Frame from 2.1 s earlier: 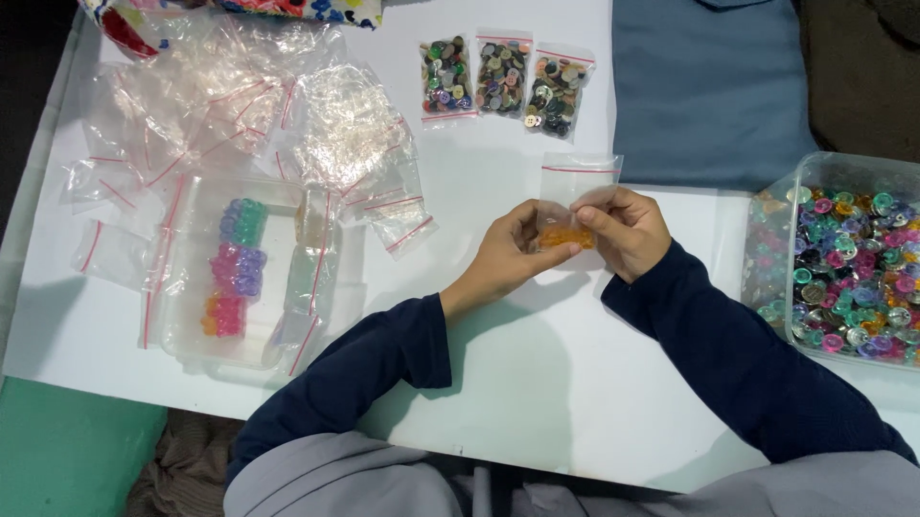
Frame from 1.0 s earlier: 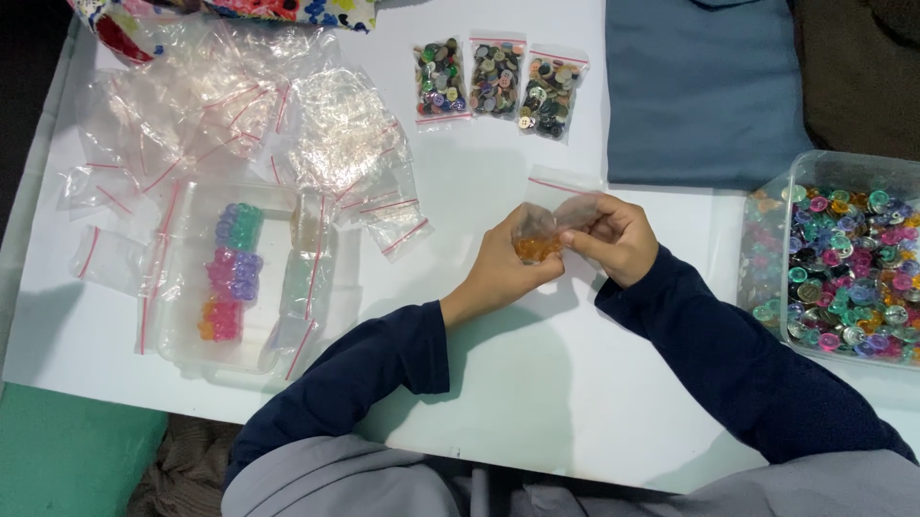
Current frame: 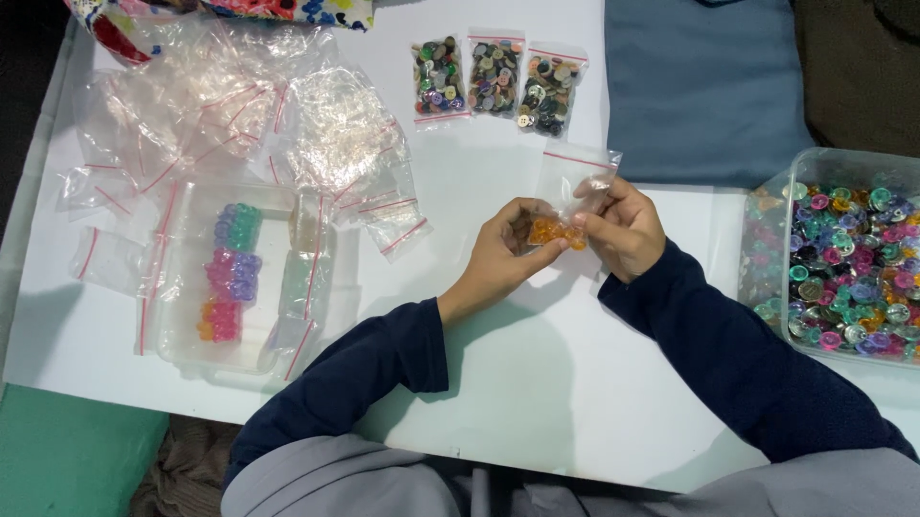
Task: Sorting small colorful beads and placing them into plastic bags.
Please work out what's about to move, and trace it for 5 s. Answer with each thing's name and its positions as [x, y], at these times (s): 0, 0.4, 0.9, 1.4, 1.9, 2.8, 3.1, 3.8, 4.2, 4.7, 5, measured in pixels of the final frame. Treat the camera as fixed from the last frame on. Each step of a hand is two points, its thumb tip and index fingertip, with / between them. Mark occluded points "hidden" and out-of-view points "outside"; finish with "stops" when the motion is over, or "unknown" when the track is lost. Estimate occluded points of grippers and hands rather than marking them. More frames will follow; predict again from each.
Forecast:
left hand: [567, 243]/[554, 210] [554, 227]/[554, 218] [551, 228]/[550, 217] [551, 226]/[549, 214] [545, 227]/[547, 216] [548, 220]/[540, 209] [538, 209]/[542, 199] [558, 222]/[555, 200] [554, 226]/[548, 197] [571, 237]/[558, 206] [570, 237]/[556, 207]
right hand: [570, 222]/[575, 195] [585, 218]/[581, 188] [584, 226]/[575, 195] [558, 241]/[566, 216] [554, 246]/[556, 211] [566, 235]/[566, 203] [572, 226]/[571, 198] [565, 225]/[567, 200] [581, 209]/[576, 199] [572, 219]/[576, 200] [571, 216]/[581, 197]

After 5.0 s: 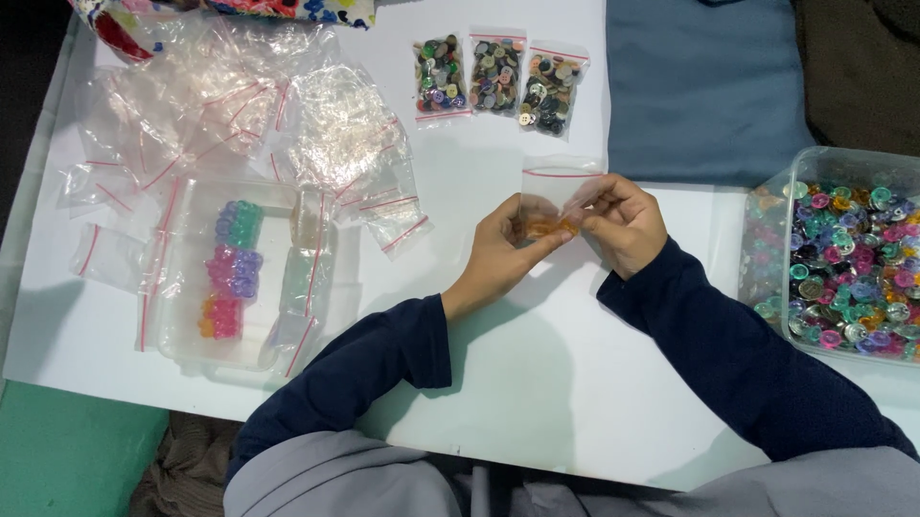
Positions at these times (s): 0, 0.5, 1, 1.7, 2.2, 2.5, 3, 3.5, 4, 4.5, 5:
small clear zip bag of orange beads: [556, 200] [553, 198] [560, 195] [557, 191] [568, 185] [572, 184] [571, 194] [577, 201] [570, 191] [564, 186] [577, 189]
right hand: [570, 216]/[580, 197] [572, 215]/[577, 194] [573, 221]/[571, 204] [572, 218]/[568, 209] [567, 218]/[571, 204] [562, 222]/[567, 206] [563, 224]/[562, 207] [561, 232]/[561, 210] [575, 220]/[573, 202] [577, 203]/[575, 197] [578, 223]/[581, 208]

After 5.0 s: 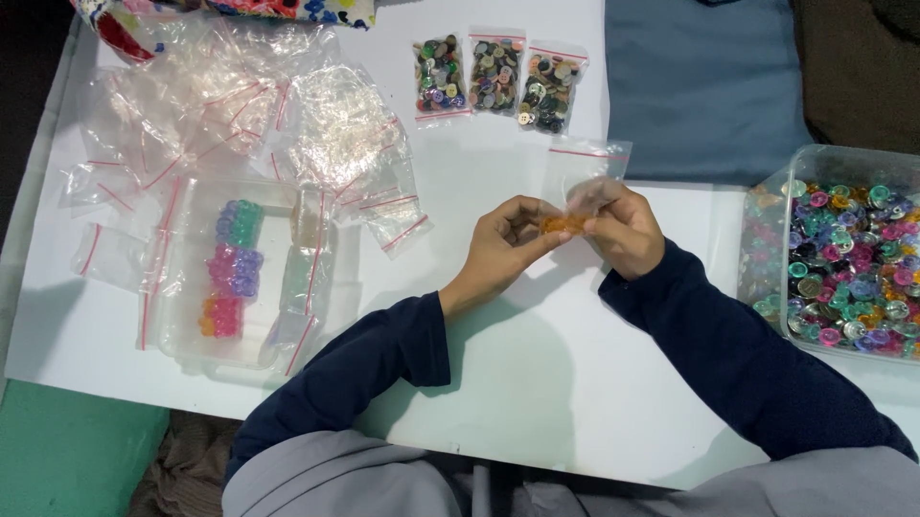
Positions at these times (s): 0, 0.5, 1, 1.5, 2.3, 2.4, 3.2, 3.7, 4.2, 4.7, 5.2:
small clear zip bag of orange beads: [578, 188] [581, 190] [581, 197] [577, 188] [572, 179] [571, 178] [569, 189] [574, 185] [576, 192] [571, 198] [554, 237]
left hand: [568, 237]/[558, 211] [566, 232]/[557, 213] [559, 219]/[556, 208] [553, 211]/[554, 200] [553, 208]/[552, 205] [552, 207]/[552, 207] [565, 234]/[554, 209] [562, 228]/[551, 205] [564, 226]/[552, 211] [555, 220]/[551, 209] [537, 206]/[546, 207]
right hand: [579, 223]/[582, 208] [579, 218]/[578, 210] [579, 223]/[582, 210] [576, 208]/[575, 195] [557, 230]/[562, 197] [556, 231]/[563, 196] [571, 211]/[573, 200] [571, 207]/[580, 196] [574, 212]/[580, 199] [564, 222]/[568, 206] [562, 223]/[557, 222]

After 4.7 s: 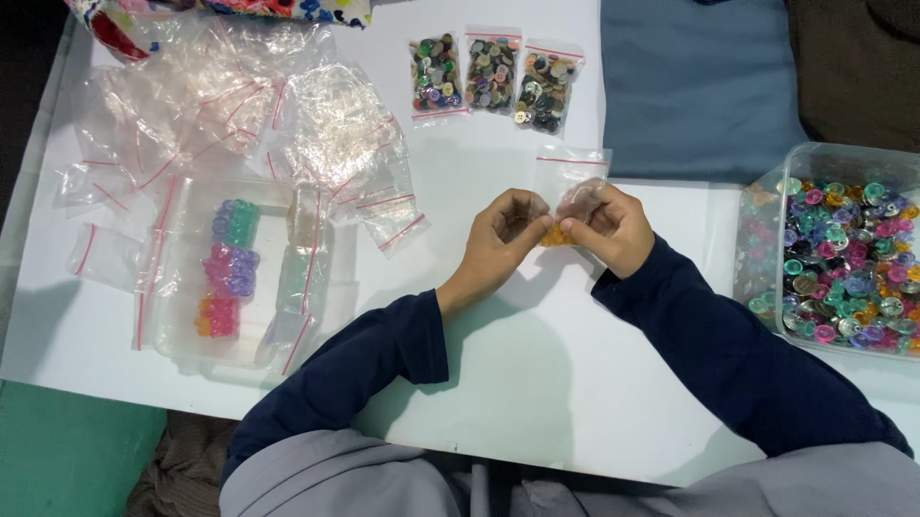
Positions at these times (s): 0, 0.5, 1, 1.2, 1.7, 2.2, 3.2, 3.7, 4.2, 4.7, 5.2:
small clear zip bag of orange beads: [568, 197] [550, 235] [548, 238] [547, 239] [548, 236] [549, 236] [472, 268] [166, 239] [173, 219] [211, 220] [215, 221]
left hand: [552, 218]/[547, 208] [534, 205]/[543, 205] [523, 198]/[539, 211] [523, 199]/[538, 212] [523, 197]/[536, 215] [531, 200]/[542, 213] [465, 311]/[454, 316] [118, 242]/[110, 231] [152, 226]/[146, 227] [174, 218]/[155, 225] [180, 213]/[154, 184]
right hand: [560, 221]/[564, 205] [558, 222]/[553, 221] [568, 197]/[547, 227] [569, 199]/[546, 225] [580, 195]/[554, 221] [583, 192]/[551, 218] [497, 286]/[499, 270] [211, 233]/[197, 209] [212, 202]/[186, 179] [274, 235]/[269, 233] [279, 245]/[269, 233]

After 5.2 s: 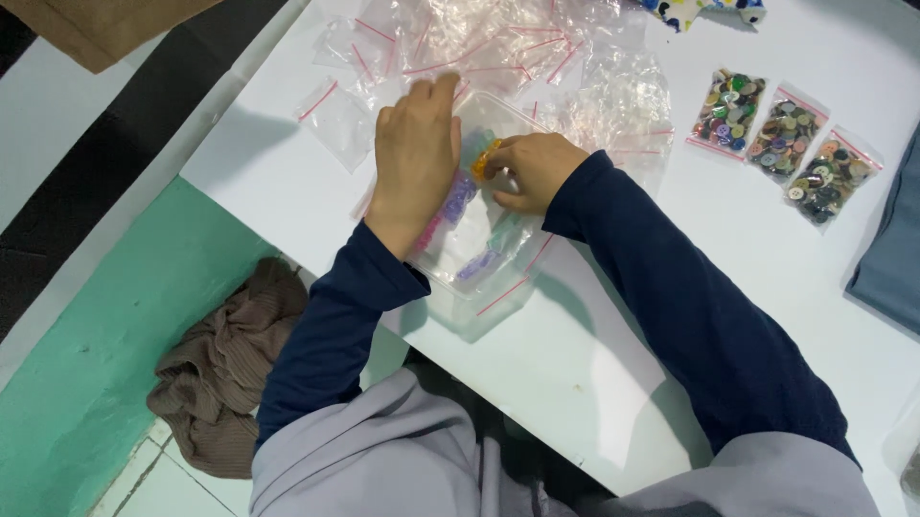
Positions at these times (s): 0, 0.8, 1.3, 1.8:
left hand: [448, 121]/[454, 85] [487, 133]/[433, 67] [460, 167]/[444, 88] [459, 156]/[465, 95]

